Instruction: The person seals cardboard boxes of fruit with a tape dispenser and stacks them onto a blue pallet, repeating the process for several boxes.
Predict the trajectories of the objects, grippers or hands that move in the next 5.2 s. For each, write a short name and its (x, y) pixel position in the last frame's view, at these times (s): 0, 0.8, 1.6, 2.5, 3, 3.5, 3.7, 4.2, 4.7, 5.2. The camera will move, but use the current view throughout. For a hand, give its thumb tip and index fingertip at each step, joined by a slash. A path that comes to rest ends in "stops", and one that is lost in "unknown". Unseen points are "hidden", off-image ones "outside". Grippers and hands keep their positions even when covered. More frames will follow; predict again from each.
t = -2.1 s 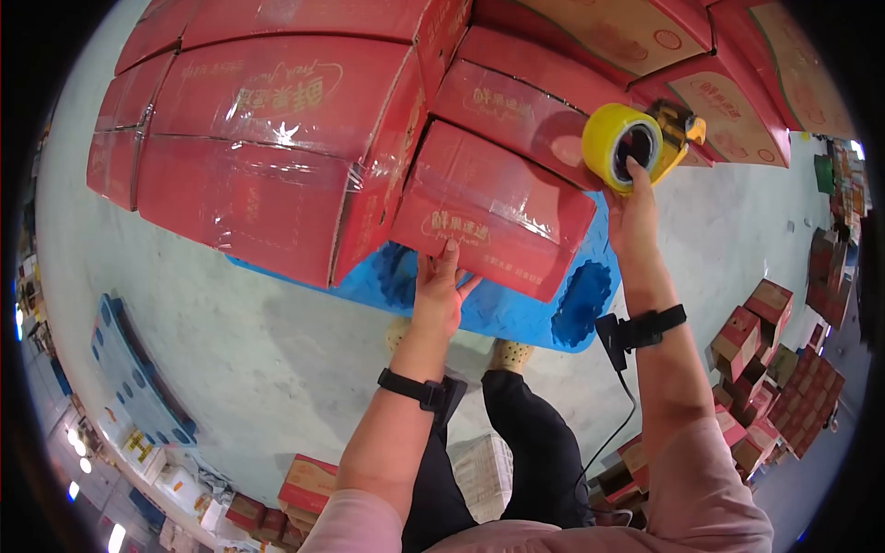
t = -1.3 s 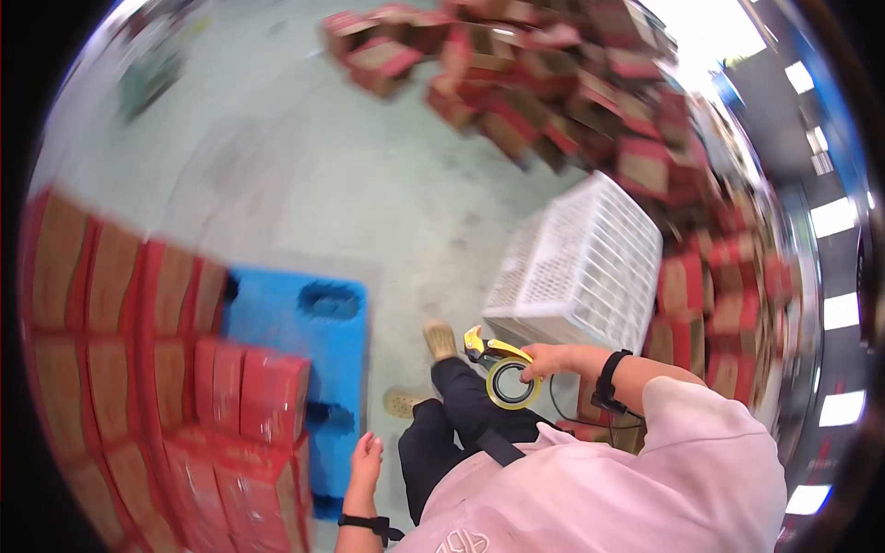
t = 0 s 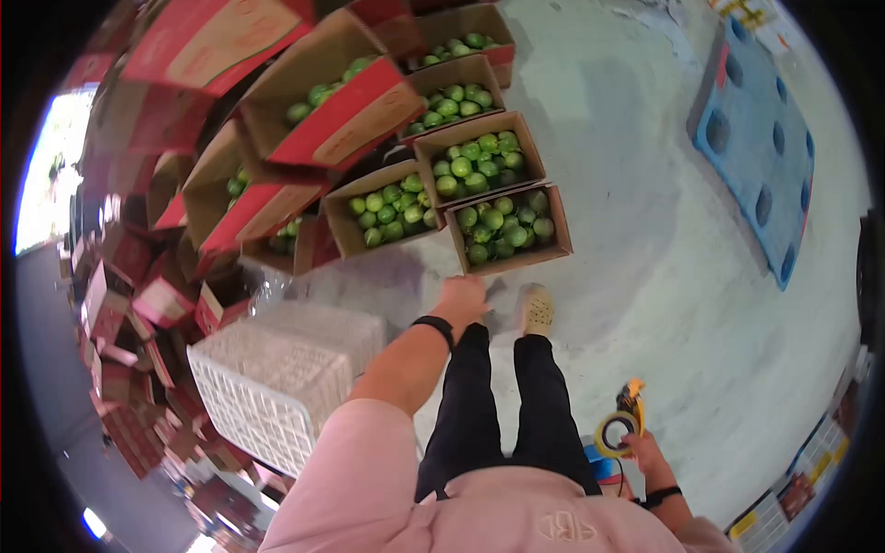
yellow tape dispenser: (621, 422) (634, 429) (232, 452) (222, 493) (229, 490) (249, 539) (301, 537) (247, 537) (226, 435) (251, 514)
red cardboard fruit box: (507, 228) (554, 326) (246, 495) (267, 505) (281, 479) (274, 466) (284, 460) (274, 467) (271, 462) (283, 469)
left hand: (487, 307)/(475, 288) (552, 377)/(534, 382) (289, 538)/(287, 537) outside/(272, 531) (253, 499)/(242, 499) (285, 509)/(254, 508) (286, 501)/(255, 504) (290, 514)/(269, 515) (282, 523)/(276, 526) (304, 525)/(269, 518)
right hand: (624, 438)/(624, 433) (637, 444)/(632, 442) (247, 473)/(230, 443) (215, 486)/(199, 484) (225, 482)/(205, 483) (247, 546)/(242, 536) (308, 547)/(300, 537) (233, 535)/(231, 535) (228, 438)/(222, 431) (250, 523)/(245, 512)

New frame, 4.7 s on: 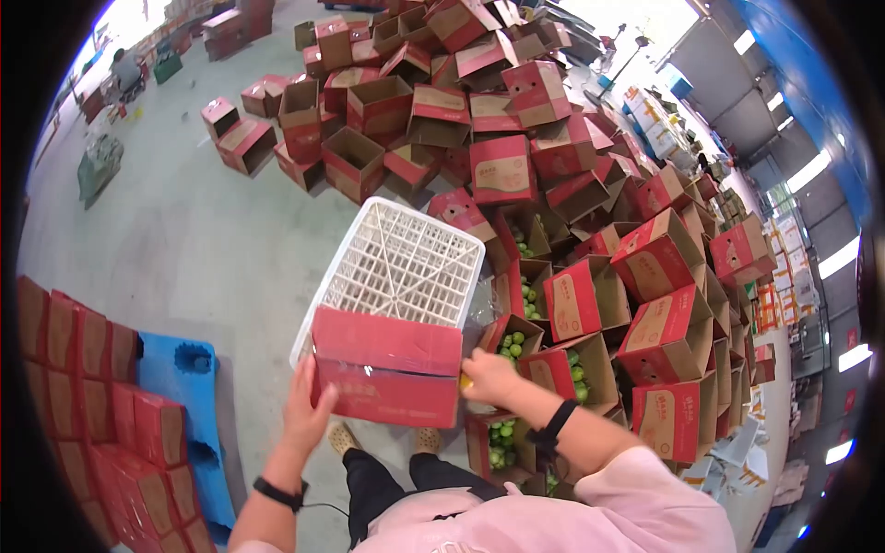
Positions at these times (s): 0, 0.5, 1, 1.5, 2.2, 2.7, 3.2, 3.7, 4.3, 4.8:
yellow tape dispenser: (466, 379) (318, 300) (468, 454) (499, 533) outside outside (603, 519) (658, 403) (595, 356) (494, 339)
red cardboard fruit box: (386, 366) (392, 396) (411, 378) (371, 341) stops
red cardboard fruit box: (501, 440) (501, 440) (501, 440) (501, 440) (493, 445) (491, 460) (560, 504) (400, 394) (404, 371) (387, 424)
left hand: (336, 395)/(313, 360) (372, 461)/(380, 420) (357, 448)/(376, 410) (469, 512)/(471, 501) (476, 448)/(474, 446) (503, 482)/(489, 477) outside (354, 536)/(342, 510) (430, 460)/(462, 413) (292, 490)/(258, 430)
right hand: (466, 386)/(468, 371) (297, 279)/(311, 269) (466, 463)/(476, 437) (506, 533)/(511, 527) outside outside (602, 536)/(603, 525) (647, 454)/(666, 405) (633, 399)/(634, 328) (534, 378)/(539, 327)

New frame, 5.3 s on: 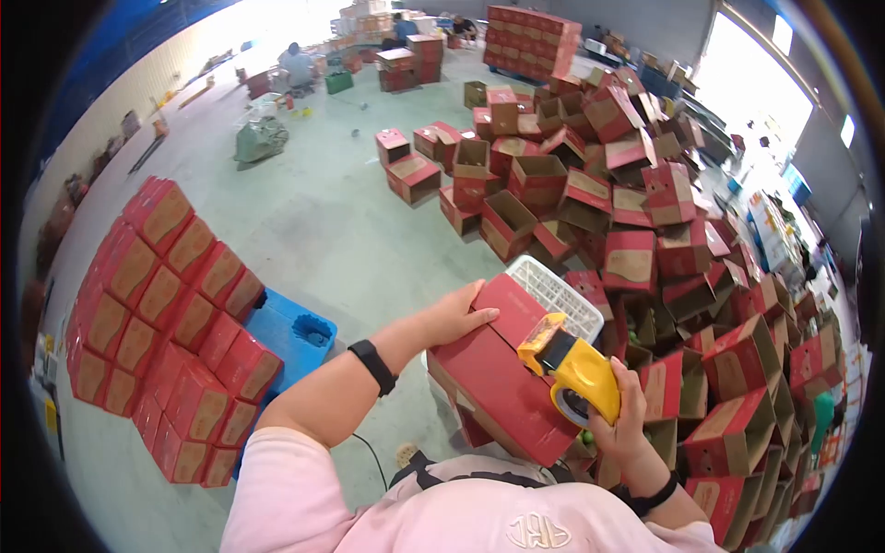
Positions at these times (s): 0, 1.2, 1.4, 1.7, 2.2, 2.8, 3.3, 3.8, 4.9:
yellow tape dispenser: (570, 371) (498, 300) (618, 424) (578, 436) (563, 247) (542, 473) (672, 438) (589, 248) (595, 381)
red cardboard fruit box: (467, 419) (467, 419) (467, 419) (467, 419) (467, 419) (467, 419) (467, 419) (467, 419) (525, 391)
red cardboard fruit box: (509, 371) (517, 369) (517, 364) (522, 366) (526, 390) (535, 383) (535, 398) (468, 289) (457, 389)
left hand: (501, 314)/(494, 289) (495, 424)/(511, 370) (495, 415)/(502, 376) (471, 355)/(469, 321) (460, 455)/(496, 411) (459, 448)/(496, 411) (443, 349)/(460, 348) (435, 328)/(446, 328) (417, 348)/(437, 356)
right hand: (622, 394)/(635, 352) (493, 293)/(508, 272) (634, 448)/(638, 404) (576, 438)/(583, 414) (538, 227)/(558, 226) (541, 463)/(566, 446) (663, 451)/(649, 430) (581, 263)/(570, 254) (581, 386)/(562, 383)

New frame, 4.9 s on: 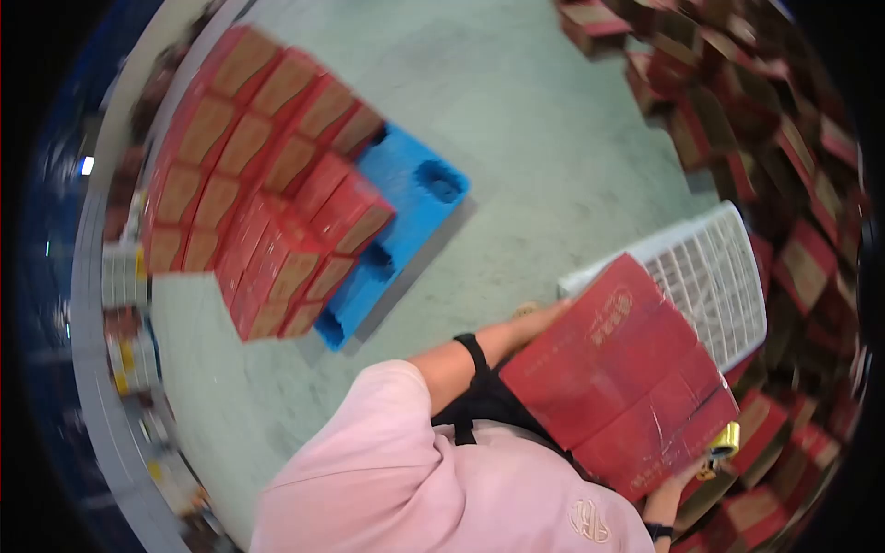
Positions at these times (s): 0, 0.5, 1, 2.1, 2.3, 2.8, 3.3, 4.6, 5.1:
yellow tape dispenser: (720, 447) (557, 162) (247, 134) (474, 250) (496, 371) (449, 524) (396, 503) (449, 522) (453, 537)
red cardboard fruit box: (661, 426) (467, 262) (288, 171) (281, 174) (281, 174) hidden hidden hidden hidden
red cardboard fruit box: (592, 348) (434, 307) (324, 239) (323, 210) (323, 210) hidden hidden hidden hidden
red cardboard fruit box: hidden hidden hidden hidden hidden (630, 542) (630, 542) outside outside
left hand: (571, 301)/(590, 315) (362, 301)/(388, 296) (294, 271)/(303, 255) (340, 247)/(350, 251) (334, 255)/(338, 251) (473, 378)/(475, 371) (558, 493)/(565, 477) outside/(614, 551) outside
right hand: (707, 441)/(695, 418) (547, 183)/(528, 191) (251, 139)/(258, 148) (475, 264)/(486, 263) (491, 385)/(503, 386) (440, 530)/(445, 530) (376, 504)/(370, 501) (443, 526)/(439, 520) (444, 543)/(443, 540)

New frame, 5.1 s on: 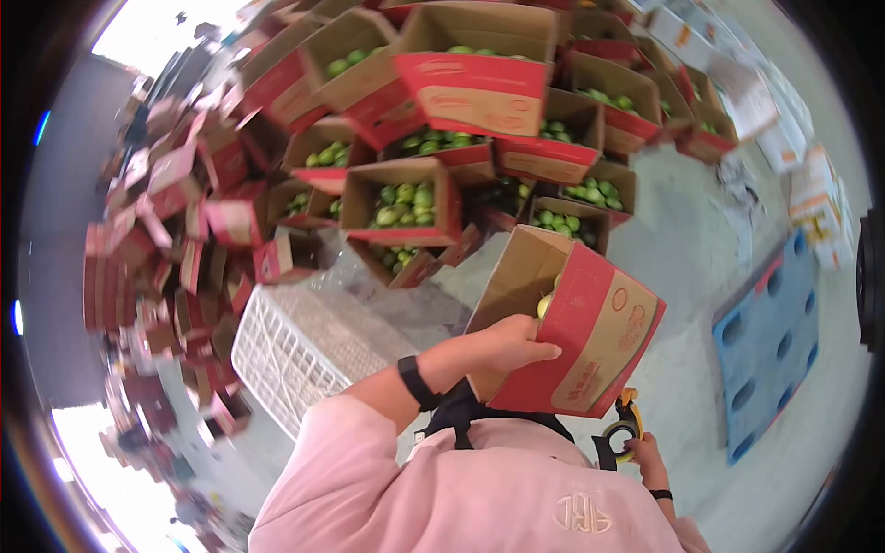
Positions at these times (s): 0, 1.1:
yellow tape dispenser: (619, 430) (246, 405)
red cardboard fruit box: (567, 325) (250, 459)
left hand: (556, 354)/(545, 348) (253, 483)/(246, 475)
right hand: (628, 441)/(632, 436) (261, 418)/(246, 401)

